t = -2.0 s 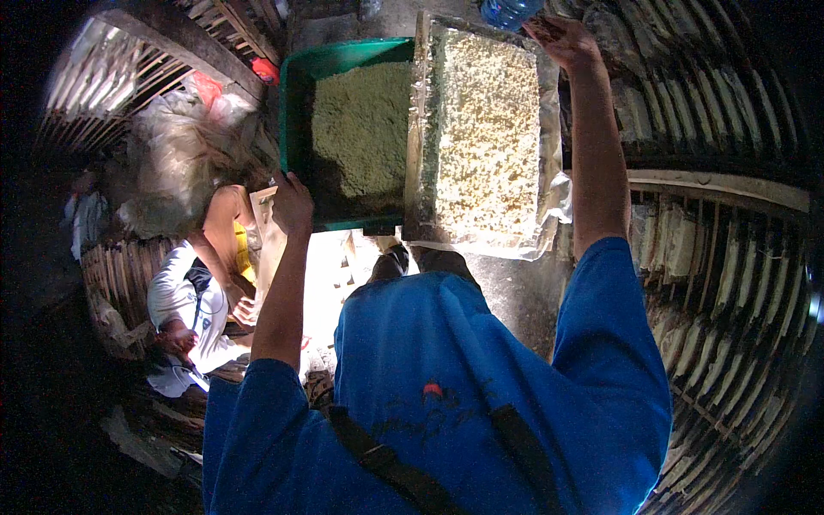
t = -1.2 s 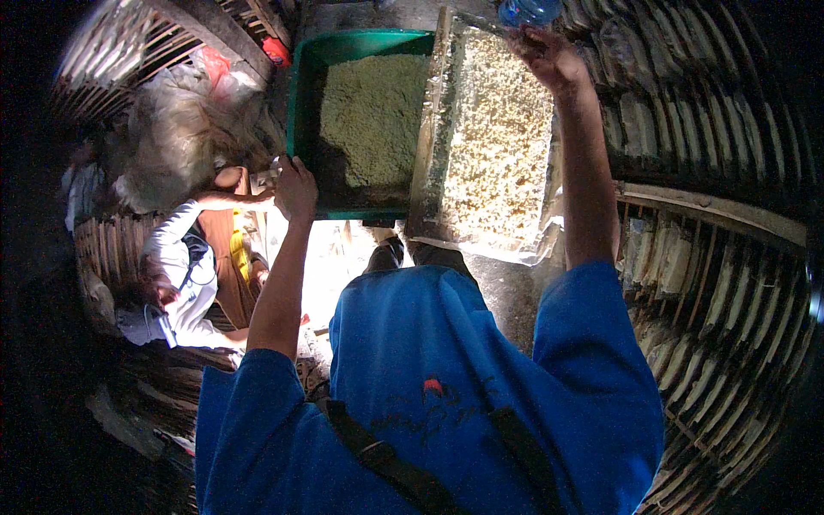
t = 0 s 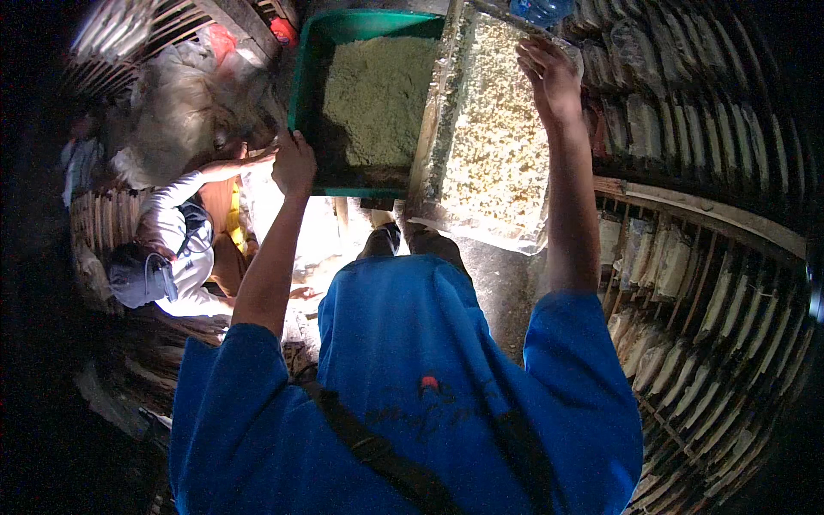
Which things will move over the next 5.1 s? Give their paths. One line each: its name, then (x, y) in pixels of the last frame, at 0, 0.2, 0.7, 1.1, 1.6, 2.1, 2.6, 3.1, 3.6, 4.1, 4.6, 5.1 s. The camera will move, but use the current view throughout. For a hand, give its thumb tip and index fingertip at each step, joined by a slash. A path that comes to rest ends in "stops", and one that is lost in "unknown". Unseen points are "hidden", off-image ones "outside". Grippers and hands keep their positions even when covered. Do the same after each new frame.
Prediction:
right hand: (541, 52)/(534, 39) (506, 48)/(512, 33) (503, 87)/(533, 76) (466, 77)/(496, 62) (365, 135)/(362, 104) (361, 151)/(360, 145) (359, 143)/(358, 144) (490, 107)/(491, 106) (499, 79)/(501, 84) (512, 24)/(524, 27) (524, 47)/(524, 47) (487, 140)/(484, 137)

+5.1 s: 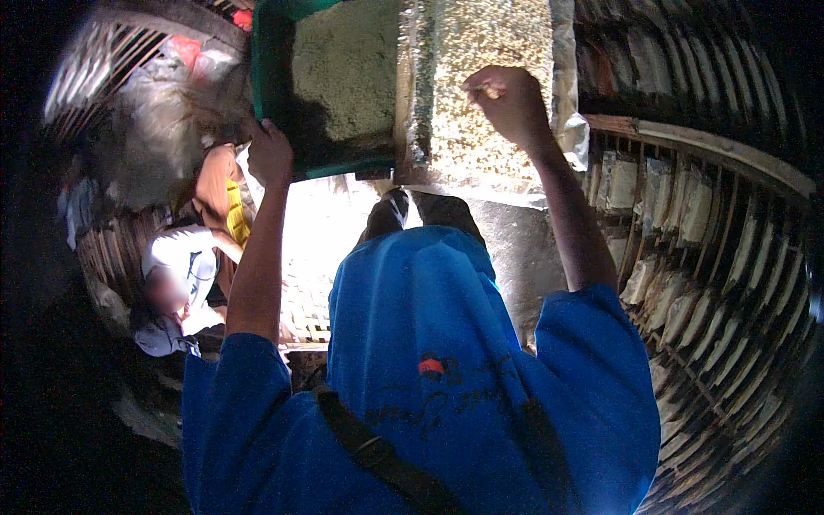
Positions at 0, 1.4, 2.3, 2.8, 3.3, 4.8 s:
right hand: (472, 88)/(468, 85) (575, 49)/(574, 46) (567, 94)/(566, 92) (535, 144)/(535, 136) (516, 164)/(518, 161) (496, 144)/(497, 135)

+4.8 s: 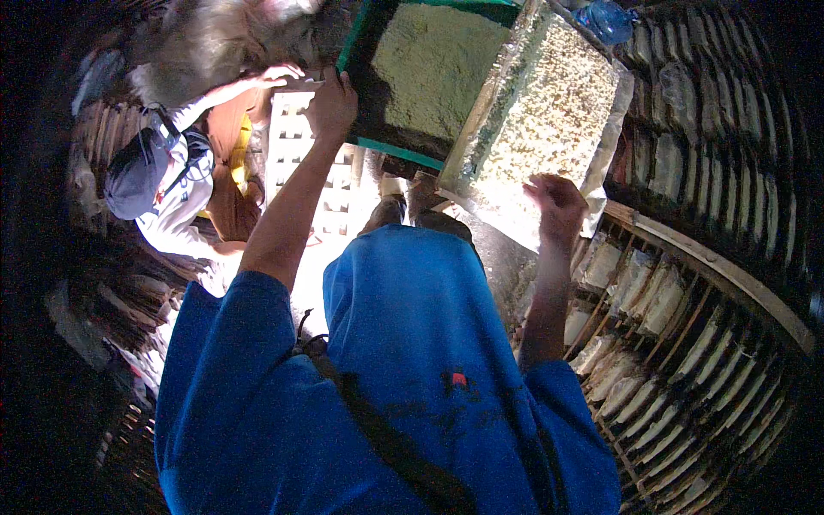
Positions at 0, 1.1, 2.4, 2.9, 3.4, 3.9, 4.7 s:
wooden tray with crumb-topped slab: (543, 122) (524, 121) (546, 128) (567, 149) (570, 122) (543, 111) (570, 106)
left hand: (343, 79)/(330, 80) (433, 92)/(414, 87) (497, 83)/(484, 90) (541, 79)/(524, 78) (540, 64)/(532, 70) (521, 54)/(501, 51) (548, 39)/(542, 42)
right hand: (536, 184)/(539, 177) (597, 167)/(588, 170) (609, 190)/(609, 180) (615, 206)/(607, 220) (625, 193)/(614, 194) (604, 189)/(590, 189) (624, 188)/(613, 196)

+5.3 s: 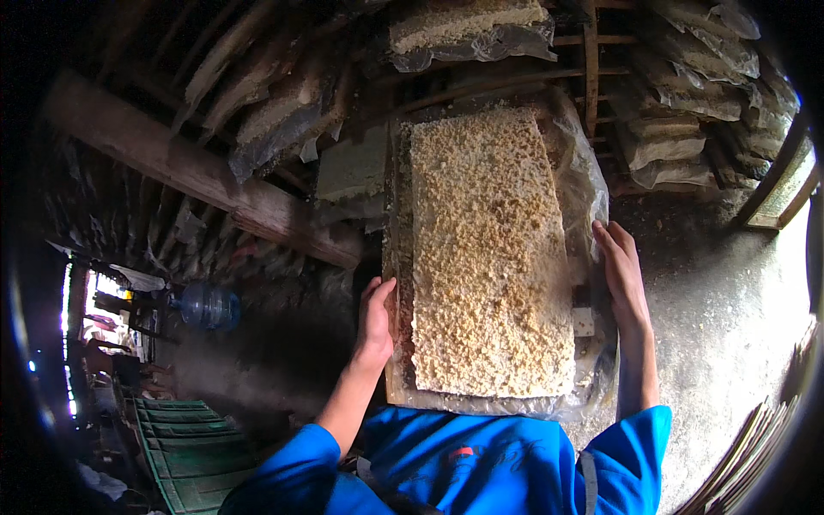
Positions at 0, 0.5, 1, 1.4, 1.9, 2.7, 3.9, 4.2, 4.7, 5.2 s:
wooden tray with crumb-topped slab: (489, 251) (508, 240) (527, 226) (547, 226) (539, 243) (543, 246) (532, 251) (541, 257) (553, 245) (567, 230)
left hand: (391, 282)/(391, 279) (390, 285)/(395, 279) (402, 277)/(403, 264) (409, 275)/(405, 267) (403, 275)/(398, 267) (405, 363)/(404, 333) (391, 385)/(387, 357) (395, 379)/(390, 347) (397, 367)/(398, 345) (410, 363)/(405, 338)
right hand: (601, 222)/(600, 224) (601, 216)/(600, 222) (608, 211)/(597, 220) (637, 211)/(620, 203) (639, 297)/(624, 286) (632, 275)/(620, 268) (636, 281)/(626, 266) (643, 278)/(636, 268) (644, 259)/(633, 248) (659, 250)/(654, 238)

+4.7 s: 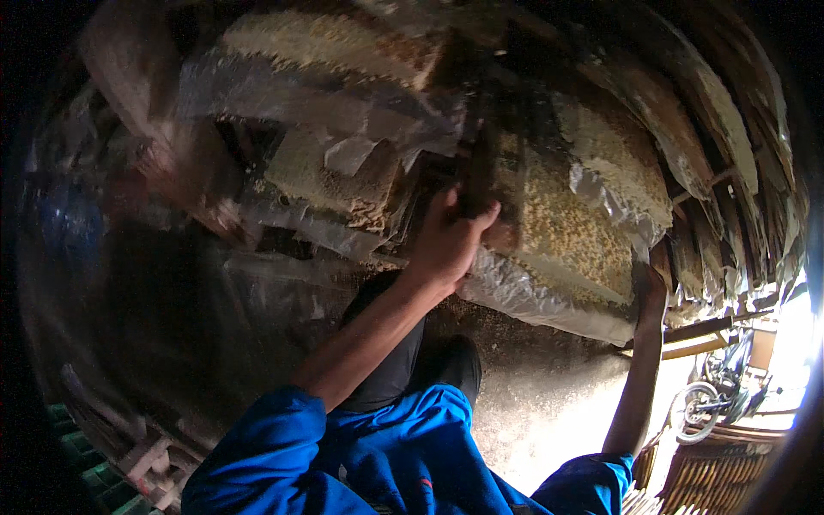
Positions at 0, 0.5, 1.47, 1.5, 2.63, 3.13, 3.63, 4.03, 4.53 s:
wooden tray with crumb-topped slab: (570, 225) (586, 223) (581, 225) (582, 226) (508, 246) (508, 246) (508, 246) hidden hidden
wooden tray with smooth pale slab: (332, 174) (332, 174) (332, 174) (332, 174) (319, 190) (324, 172) (323, 204) (329, 291) (370, 351)
left hand: (490, 202)/(485, 185) (500, 208)/(493, 185) (502, 216)/(504, 197) (502, 218)/(505, 199) (237, 187)/(236, 191) (250, 150)/(247, 151) (244, 192)/(249, 201) (238, 324)/(240, 333) (310, 409)/(316, 404)
right hand: (642, 268)/(634, 259) (646, 273)/(641, 266) (645, 251)/(657, 238) (647, 249)/(655, 236) (490, 334)/(490, 321) (396, 195)/(415, 193) (397, 233)/(408, 234) (431, 333)/(429, 345) (487, 382)/(484, 390)

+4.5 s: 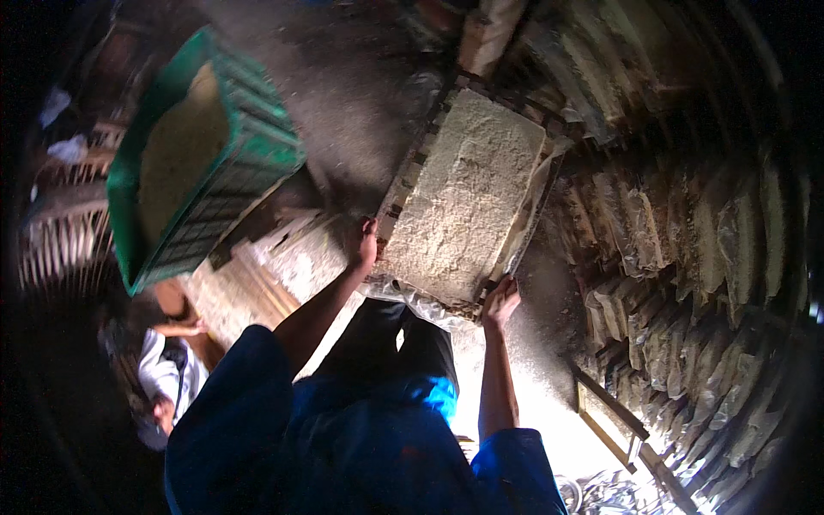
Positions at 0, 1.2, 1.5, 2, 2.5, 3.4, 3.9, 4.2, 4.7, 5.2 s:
wooden tray with smooth pale slab: (466, 196) (417, 209) (410, 209) (398, 219) (377, 261) stops
handful of yellowish crumbs: hidden hidden hidden hidden hidden hidden (237, 330) (225, 330) (401, 315) (534, 360)
left hand: (376, 215)/(377, 218) (335, 309)/(329, 307) (351, 304)/(338, 302) (334, 307)/(322, 300) (185, 331)/(180, 338) (184, 336)/(186, 340) (185, 327)/(183, 333) stops
right hand: (511, 275)/(501, 285) (504, 230)/(497, 226) (501, 232)/(497, 234) (495, 251)/(498, 255) (280, 312)/(247, 269) (225, 301)/(230, 288) (221, 317)/(226, 309) (204, 320)/(210, 299) (393, 301)/(387, 290) (579, 358)/(547, 320)

